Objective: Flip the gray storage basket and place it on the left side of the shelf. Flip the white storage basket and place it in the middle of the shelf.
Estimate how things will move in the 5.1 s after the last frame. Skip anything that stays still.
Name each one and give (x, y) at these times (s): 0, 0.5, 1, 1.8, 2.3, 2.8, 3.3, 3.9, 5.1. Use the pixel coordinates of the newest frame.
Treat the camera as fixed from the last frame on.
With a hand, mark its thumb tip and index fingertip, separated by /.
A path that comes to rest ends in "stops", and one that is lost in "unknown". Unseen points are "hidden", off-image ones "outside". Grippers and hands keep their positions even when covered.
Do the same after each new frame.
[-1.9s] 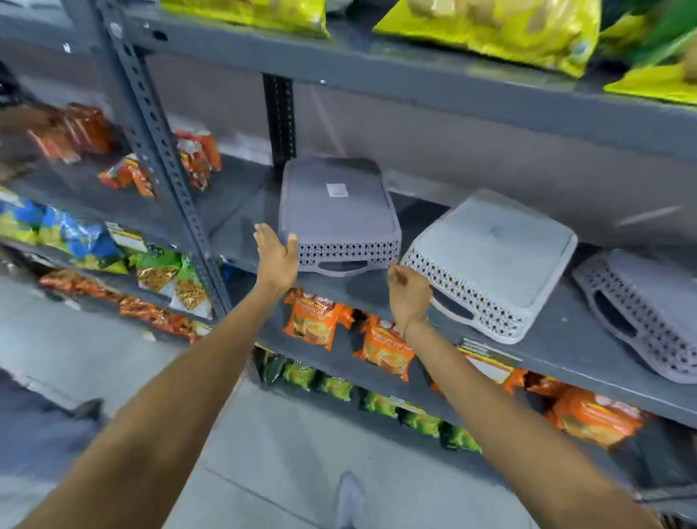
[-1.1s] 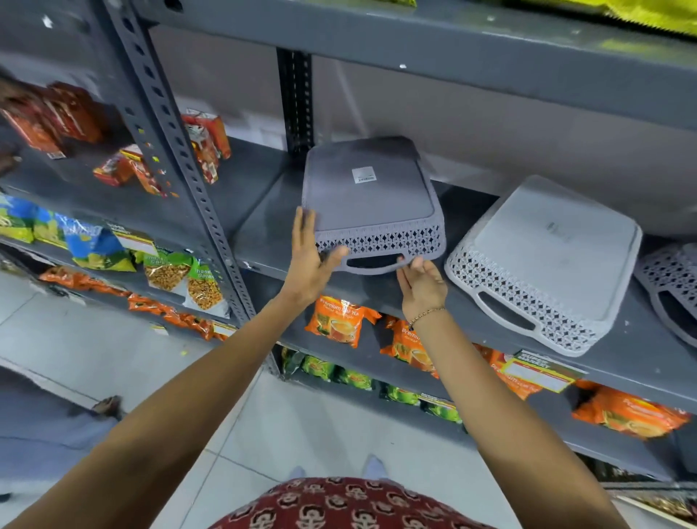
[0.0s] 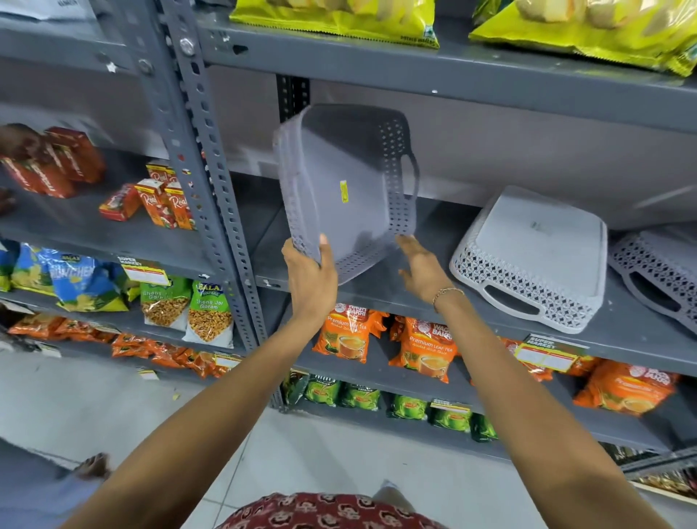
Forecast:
gray perforated plastic basket: (348, 191) (351, 222) (351, 218) (351, 222) (343, 223) stops
white perforated plastic basket: (534, 257) (534, 257) (534, 257) (534, 257) (534, 257) (532, 252) (537, 243) (533, 227) (528, 248)
left hand: (322, 236)/(300, 238) (312, 247)/(298, 247) (366, 262)/(359, 257) (319, 265)/(319, 254) (460, 241)/(469, 227) (537, 316)/(543, 259) (538, 310)/(538, 246) (550, 237)/(522, 233) (525, 294)/(521, 293)
right hand: (405, 272)/(398, 240) (411, 247)/(404, 235) (400, 248)/(400, 247) (364, 259)/(362, 253) (518, 244)/(502, 242) (618, 326)/(630, 328) (618, 294)/(620, 294) (610, 287)/(585, 260) (578, 290)/(565, 286)

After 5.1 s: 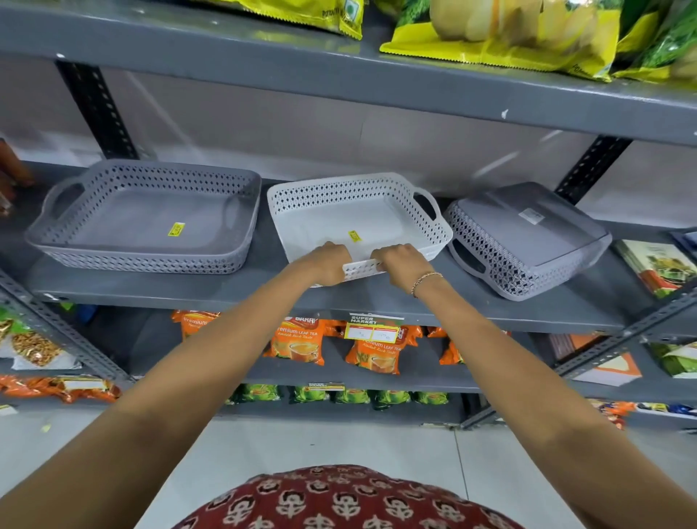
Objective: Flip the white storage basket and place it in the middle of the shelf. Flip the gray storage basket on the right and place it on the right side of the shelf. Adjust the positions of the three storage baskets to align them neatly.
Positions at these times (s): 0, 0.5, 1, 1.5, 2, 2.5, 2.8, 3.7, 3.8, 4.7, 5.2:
white perforated plastic basket: (357, 226) (345, 230) (337, 233) (337, 233) (337, 233) (337, 233) (337, 233) (337, 233) (337, 233) (337, 233) (343, 232)
gray perforated plastic basket: (526, 238) (526, 238) (526, 238) (524, 237) (535, 227) (553, 207) (517, 226) (504, 236) (509, 235) (502, 240) (505, 242)
left hand: (338, 274)/(340, 273) (301, 279)/(306, 272) (416, 249)/(421, 233) (522, 294)/(529, 236) (524, 276)/(522, 216) (552, 195)/(523, 186) (502, 186)/(477, 204) (554, 275)/(528, 246) (547, 294)/(538, 279) (431, 290)/(416, 252) (412, 285)/(406, 273)
right hand: (389, 264)/(381, 262) (345, 278)/(337, 266) (464, 247)/(457, 245) (573, 297)/(561, 293) (574, 259)/(577, 259) (573, 289)/(558, 255) (564, 294)/(540, 282) (557, 283)/(548, 276) (556, 283)/(549, 278) (503, 291)/(500, 275) (514, 288)/(506, 286)

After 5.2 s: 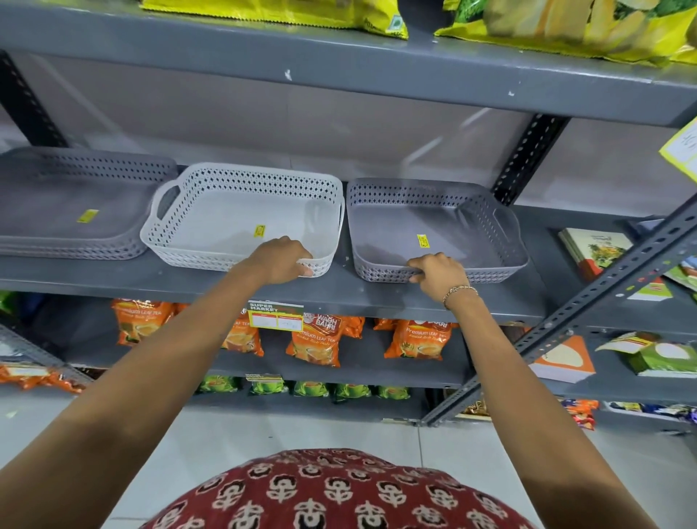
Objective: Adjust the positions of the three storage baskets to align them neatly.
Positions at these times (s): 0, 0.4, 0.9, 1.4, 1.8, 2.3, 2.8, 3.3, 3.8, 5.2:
gray perforated plastic basket: (71, 203) (71, 203) (71, 203) (71, 203) (71, 203) (71, 203) (71, 203) (71, 203) (82, 204) (110, 206)
white perforated plastic basket: (248, 218) (256, 223) (267, 220) (268, 221) (271, 216) stops
gray perforated plastic basket: (433, 230) (441, 236) (448, 233) stops
left hand: (309, 272)/(310, 259) (314, 275)/(318, 266) (329, 271)/(332, 257) (326, 274)/(332, 261) (329, 268)/(334, 254) (331, 269)/(334, 257) (303, 234)/(308, 233) (143, 239)/(132, 206) (111, 253)/(98, 253) (126, 252)/(127, 258)
right hand: (416, 275)/(412, 273) (427, 284)/(422, 283) (432, 278)/(425, 274) (432, 281)/(426, 277) (429, 275)/(422, 270) (428, 274)/(422, 270) (385, 234)/(383, 239) (214, 245)/(220, 241) (207, 259)/(205, 243) (211, 254)/(205, 243)

